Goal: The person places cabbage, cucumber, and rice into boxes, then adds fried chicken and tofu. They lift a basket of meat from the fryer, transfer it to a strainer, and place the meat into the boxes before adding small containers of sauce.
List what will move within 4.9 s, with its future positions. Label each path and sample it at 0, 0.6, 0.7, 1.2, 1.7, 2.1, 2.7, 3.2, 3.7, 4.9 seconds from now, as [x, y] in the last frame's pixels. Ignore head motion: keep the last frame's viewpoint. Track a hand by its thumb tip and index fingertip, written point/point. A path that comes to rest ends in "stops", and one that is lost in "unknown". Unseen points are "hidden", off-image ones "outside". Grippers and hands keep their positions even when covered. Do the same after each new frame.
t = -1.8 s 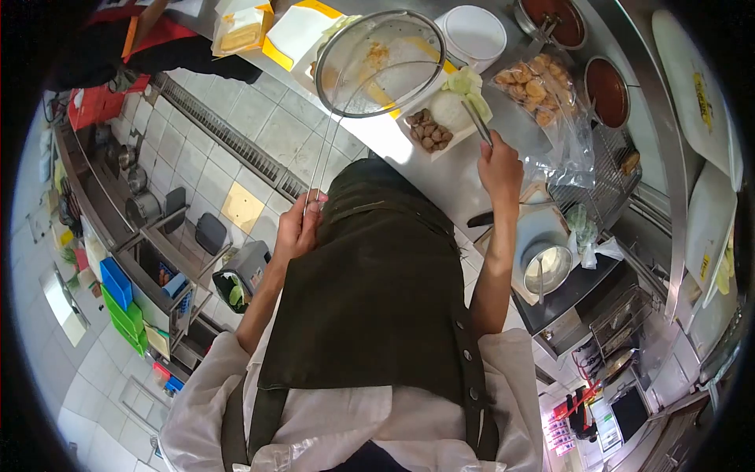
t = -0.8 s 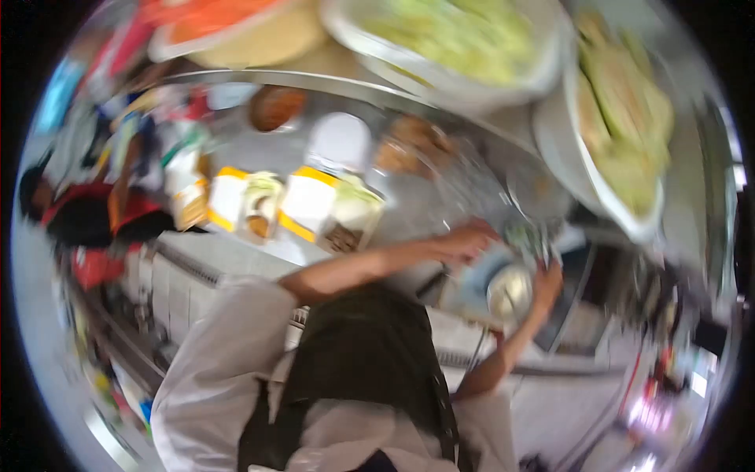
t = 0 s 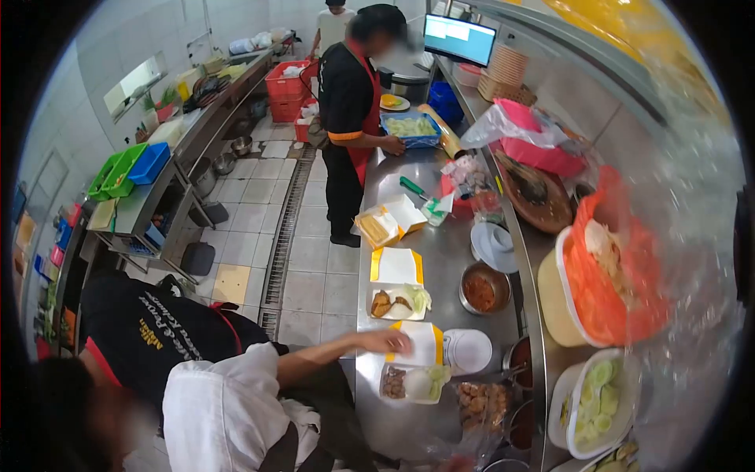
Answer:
clear plastic bag of sauce cups: [474, 183] [474, 183] [474, 183] [474, 183] [476, 182] [474, 175] [483, 202] [468, 176] [471, 180] [477, 168]
left hand: [394, 357]/[405, 353] [296, 306]/[300, 311] [290, 304]/[293, 305] [348, 213]/[349, 213] [391, 209]/[389, 208] [404, 190]/[410, 181] [425, 162]/[428, 169] [461, 168]/[462, 174] [455, 157]/[457, 162] [464, 152]/[467, 150]
right hand: [453, 460]/[455, 456] [357, 352]/[357, 346] [364, 334]/[364, 331] [438, 175]/[445, 168] [447, 183]/[451, 181] [457, 175]/[459, 175] [483, 201]/[492, 210] [467, 177]/[471, 181] [471, 193]/[472, 196] [466, 166]/[474, 166]

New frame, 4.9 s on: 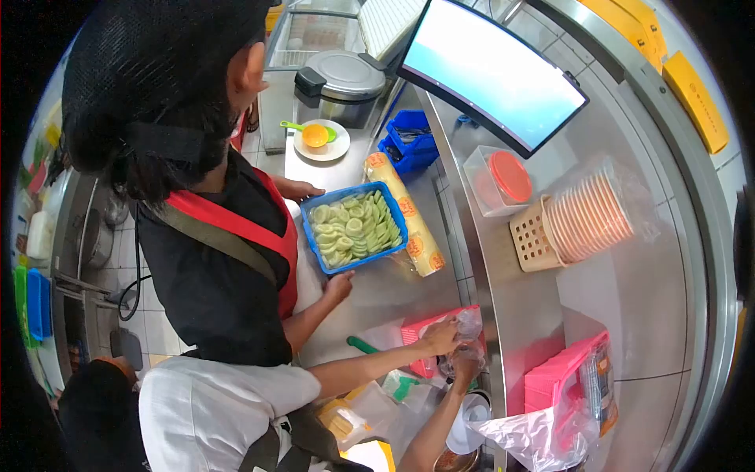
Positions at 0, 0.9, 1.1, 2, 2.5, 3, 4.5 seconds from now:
clear plastic bag of sauce cups: [467, 342] [455, 361] [453, 367] [447, 372] [454, 370] [449, 378] [455, 379]
left hand: [458, 343]/[460, 325] [443, 371]/[458, 359] [443, 370]/[453, 354] [431, 367]/[449, 353] [436, 363]/[453, 351] [435, 371]/[450, 357] [447, 361]/[450, 346]
right hand: [453, 345]/[463, 341] [452, 371]/[459, 364] [444, 372]/[458, 365] [438, 380]/[445, 376] [453, 426]/[450, 420] [445, 399]/[456, 393] [447, 458]/[447, 447]

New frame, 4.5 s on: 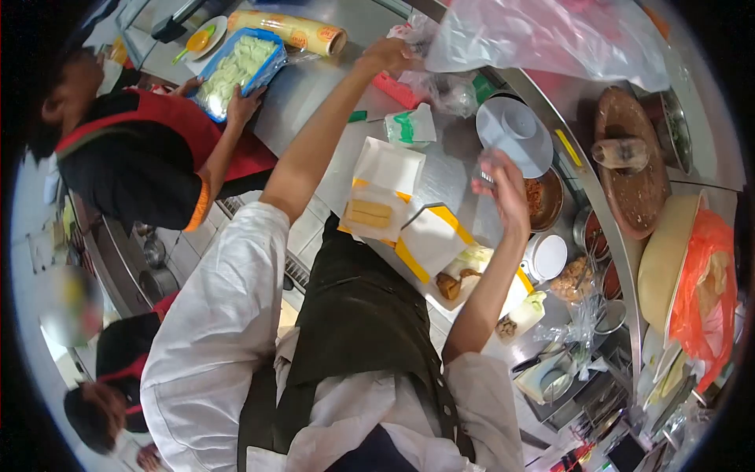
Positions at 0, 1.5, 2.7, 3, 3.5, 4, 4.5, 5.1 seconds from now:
small clear lidded sauce cup: [487, 171] [519, 329] [389, 356] [410, 331] [436, 323] [474, 265] [507, 206] [502, 210]
long metal sauce spoon: hidden hidden [616, 267] [598, 275] [609, 272] [614, 260] [542, 220] [547, 223]
left hand: [408, 59]/[402, 47] [420, 44]/[412, 41] [402, 359]/[402, 355] [423, 339]/[422, 334] [445, 332]/[446, 328] [517, 237]/[513, 228] [523, 222]/[514, 223] [508, 222]/[507, 223]
right hand: [485, 164]/[482, 153] [530, 332]/[525, 320] [602, 290]/[607, 286] [590, 291]/[594, 292] [595, 295]/[600, 295] [599, 292]/[605, 280] [544, 233]/[545, 231] [555, 238]/[546, 234]

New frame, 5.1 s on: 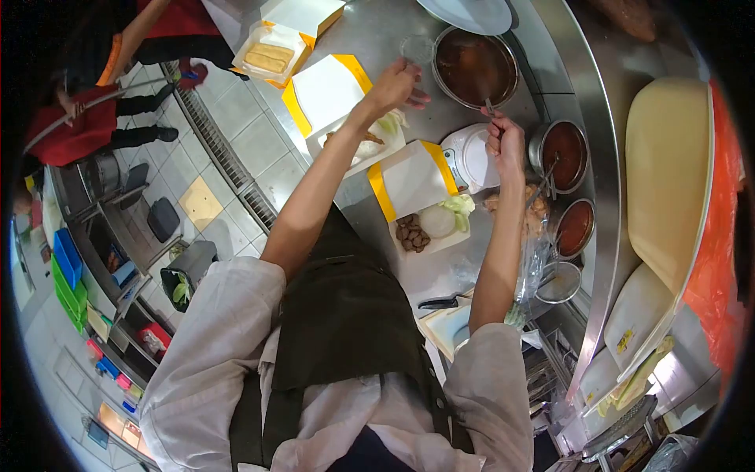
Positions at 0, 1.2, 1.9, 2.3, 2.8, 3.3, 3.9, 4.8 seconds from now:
small clear lidded sauce cup: [416, 51] [461, 50] [479, 59] [478, 58] [441, 35] [436, 38] [429, 39] [475, 57]
long metal sauce spoon: [486, 94] [499, 82] [499, 85] [505, 86] [481, 76] [458, 77] [478, 85] [488, 83]
left hand: [422, 65]/[424, 74] [459, 58]/[461, 69] [477, 70]/[482, 78] [470, 65]/[473, 76] [433, 49]/[440, 57] [428, 50]/[436, 60] [422, 51]/[428, 60] [463, 69]/[466, 79]
right hand: [495, 118]/[484, 110] [502, 126]/[507, 115] [515, 143]/[518, 111] [511, 124]/[515, 112] [485, 103]/[487, 90] [473, 96]/[465, 90] [486, 123]/[479, 111] [507, 141]/[508, 111]

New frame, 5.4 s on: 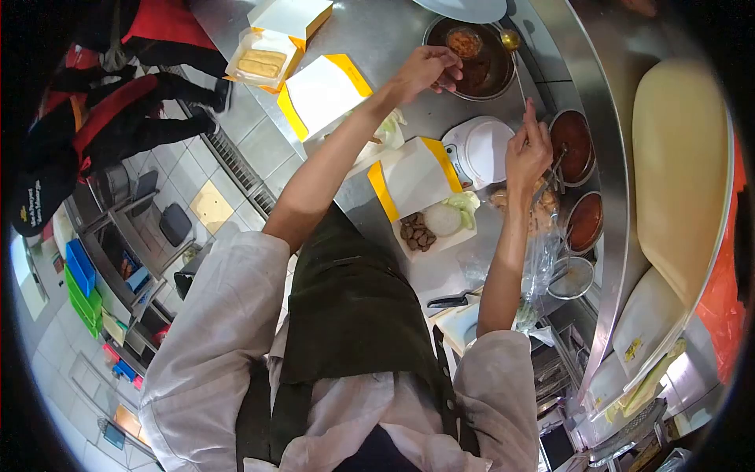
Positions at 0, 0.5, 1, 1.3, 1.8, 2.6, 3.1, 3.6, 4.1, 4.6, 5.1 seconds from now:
small clear lidded sauce cup: [462, 44] [448, 37] [415, 29] [409, 32] [447, 42] [458, 113] [452, 277] [444, 277] stops
long metal sauce spoon: [518, 71] [490, 87] [461, 71] [453, 64] [480, 67] [470, 72] stops
left hand: [456, 59]/[461, 68] [441, 50]/[447, 60] [404, 43]/[413, 53] [397, 45]/[406, 55] [436, 53]/[441, 65] [439, 125]/[432, 136] [463, 267]/[466, 259] [451, 284]/[457, 281] [445, 287]/[451, 277] [437, 284]/[438, 273] [437, 276]/[431, 266]
right hand: [527, 128]/[528, 100] [507, 112]/[506, 101] [467, 88]/[468, 82] [469, 85]/[469, 76] [500, 126]/[504, 101] [473, 139]/[493, 104] [443, 284]/[465, 277] [441, 284]/[462, 285] [425, 323]/[423, 316] [448, 278]/[445, 275] [449, 284]/[451, 274]

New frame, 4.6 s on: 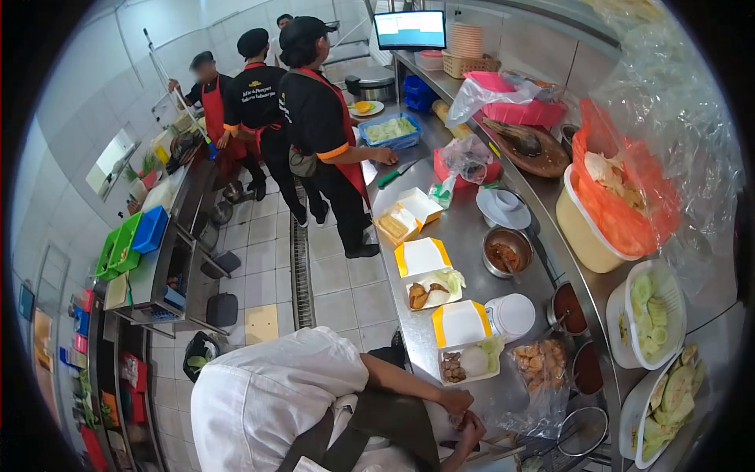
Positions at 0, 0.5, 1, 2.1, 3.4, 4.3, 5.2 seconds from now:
small clear lidded sauce cup: [461, 420] [459, 422] [456, 424] [456, 281] [454, 291] stops
small clear lidded sauce cup: hidden hidden hidden hidden [432, 357] [472, 344] [470, 344]
left hand: [458, 417]/[460, 409] [457, 420]/[453, 412] [459, 417]/[458, 410] [462, 293]/[463, 276] [425, 359]/[428, 364] [474, 338]/[479, 348] [469, 330]/[474, 336]
right hand: [469, 412]/[465, 413] [468, 420]/[470, 416] [454, 420]/[475, 417] [478, 411]/[499, 408] [504, 362]/[513, 346] [567, 347]/[573, 353] [559, 399]/[565, 402]

